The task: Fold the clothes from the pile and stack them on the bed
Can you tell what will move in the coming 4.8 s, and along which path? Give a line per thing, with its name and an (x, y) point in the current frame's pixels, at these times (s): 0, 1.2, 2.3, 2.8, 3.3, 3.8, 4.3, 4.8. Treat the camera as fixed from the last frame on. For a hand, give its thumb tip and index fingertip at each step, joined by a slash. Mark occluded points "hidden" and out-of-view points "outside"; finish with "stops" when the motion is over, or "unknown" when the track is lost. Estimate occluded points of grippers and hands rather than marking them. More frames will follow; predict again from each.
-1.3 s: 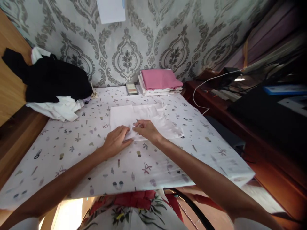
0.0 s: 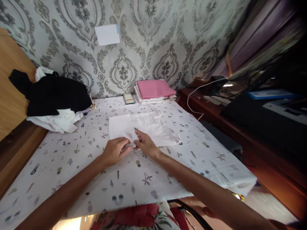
plain white garment: (142, 128) (141, 131) (145, 128) (157, 130) (153, 130) (155, 125) (156, 132) (156, 131)
left hand: (131, 145)/(129, 147) (119, 134)/(120, 129) (133, 116)/(129, 114) (154, 118)/(153, 112) (157, 124)/(154, 116) (162, 143)/(162, 141) (157, 124)/(158, 124) unknown
right hand: (131, 141)/(130, 136) (123, 116)/(126, 113) (139, 110)/(133, 109) unknown

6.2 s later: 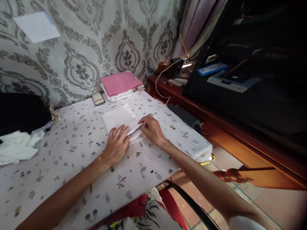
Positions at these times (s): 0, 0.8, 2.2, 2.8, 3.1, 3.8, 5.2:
plain white garment: (124, 123) (122, 123) (122, 125) (123, 130) (121, 127) (119, 131) (121, 80)
left hand: (128, 140)/(130, 140) (120, 135)/(126, 132) (125, 141)/(129, 138) (130, 111)/(130, 105) (104, 109)/(104, 106) (105, 134)/(106, 131) (109, 87)/(104, 78)
right hand: (144, 126)/(138, 125) (131, 136)/(125, 135) (138, 139)/(138, 144) (129, 144)/(127, 131) (132, 137)/(130, 129) (119, 117)/(120, 114) (136, 78)/(135, 75)

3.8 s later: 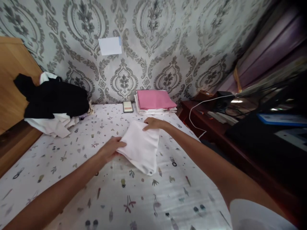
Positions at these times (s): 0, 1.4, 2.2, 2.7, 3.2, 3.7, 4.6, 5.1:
plain white garment: (141, 145) (157, 96) (160, 97) (155, 97) stops
cream shirt with dark lettering: (91, 110) (91, 110) (91, 110) (91, 110) (88, 109) (93, 139) (109, 154) (109, 157)
left hand: (129, 144)/(129, 140) (143, 98)/(142, 90) (95, 120)/(98, 119) (81, 114)/(86, 111) (80, 113)/(87, 111) (82, 115)/(86, 112) (69, 143)/(66, 144) (88, 144)/(86, 143)
right hand: (144, 131)/(145, 128) (173, 98)/(172, 95) (149, 97)/(148, 92) (111, 109)/(109, 109) (85, 107)/(87, 111) (101, 133)/(101, 136) (140, 139)/(142, 137) (138, 143)/(143, 143)

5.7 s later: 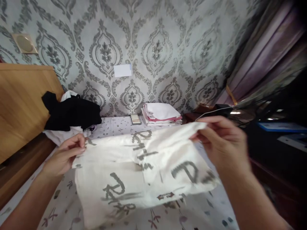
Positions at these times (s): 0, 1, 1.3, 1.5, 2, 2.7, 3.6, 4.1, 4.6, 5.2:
cream shirt with dark lettering: (141, 172) (131, 173) (132, 170) (132, 168) (132, 168) (128, 167) (128, 169) (129, 176) (130, 172) (131, 171)
left hand: (86, 147)/(77, 148) (102, 152)/(103, 154) (105, 148)/(104, 151) (106, 153)/(104, 154) (108, 155)/(107, 154) (99, 140)/(96, 136) (96, 200)/(92, 208) (131, 154)/(134, 148) (112, 145)/(111, 138) (117, 145)/(119, 139)
right hand: (195, 124)/(199, 122) (150, 149)/(149, 150) (145, 131)/(147, 132) (138, 126)/(141, 127) (137, 127)/(139, 125) (157, 159)/(159, 162) (168, 198)/(168, 185) (137, 155)/(132, 153) (142, 135)/(140, 135) (139, 129)/(139, 130)

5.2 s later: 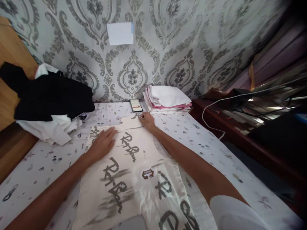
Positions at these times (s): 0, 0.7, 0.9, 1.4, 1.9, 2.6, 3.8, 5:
cream shirt with dark lettering: (131, 167) (130, 166) (131, 167) (128, 166) (129, 165) (130, 168) (130, 170) (132, 181)
left hand: (115, 138)/(117, 130) (130, 133)/(129, 125) (129, 133)/(129, 126) (154, 226)/(164, 188) outside/(208, 229) (141, 210)/(146, 183) (113, 155)/(109, 138) (93, 150)/(96, 151)
right hand: (141, 118)/(140, 118) (140, 118)/(140, 114) (132, 137)/(132, 128) (138, 134)/(136, 127) (138, 134)/(137, 127) (139, 173)/(134, 155) (136, 146)/(133, 137) (154, 138)/(154, 136)

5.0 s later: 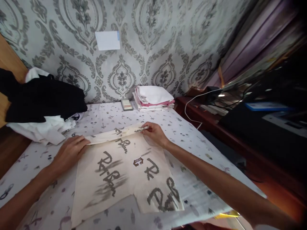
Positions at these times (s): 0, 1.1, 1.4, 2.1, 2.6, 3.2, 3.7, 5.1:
cream shirt with dark lettering: (125, 167) (126, 168) (127, 166) (126, 165) (124, 166) (124, 165) (118, 151) (119, 148)
left hand: (88, 144)/(91, 146) (105, 144)/(104, 135) (99, 149)/(96, 135) (112, 146)/(107, 134) (97, 161)/(97, 148) (92, 189)/(93, 194) (90, 160)/(91, 154) (148, 154)/(151, 145)
right hand: (142, 130)/(142, 129) (134, 133)/(134, 125) (137, 134)/(137, 125) (126, 141)/(125, 130) (166, 166)/(158, 158) (165, 173)/(159, 176) (151, 134)/(148, 135) (164, 151)/(160, 145)

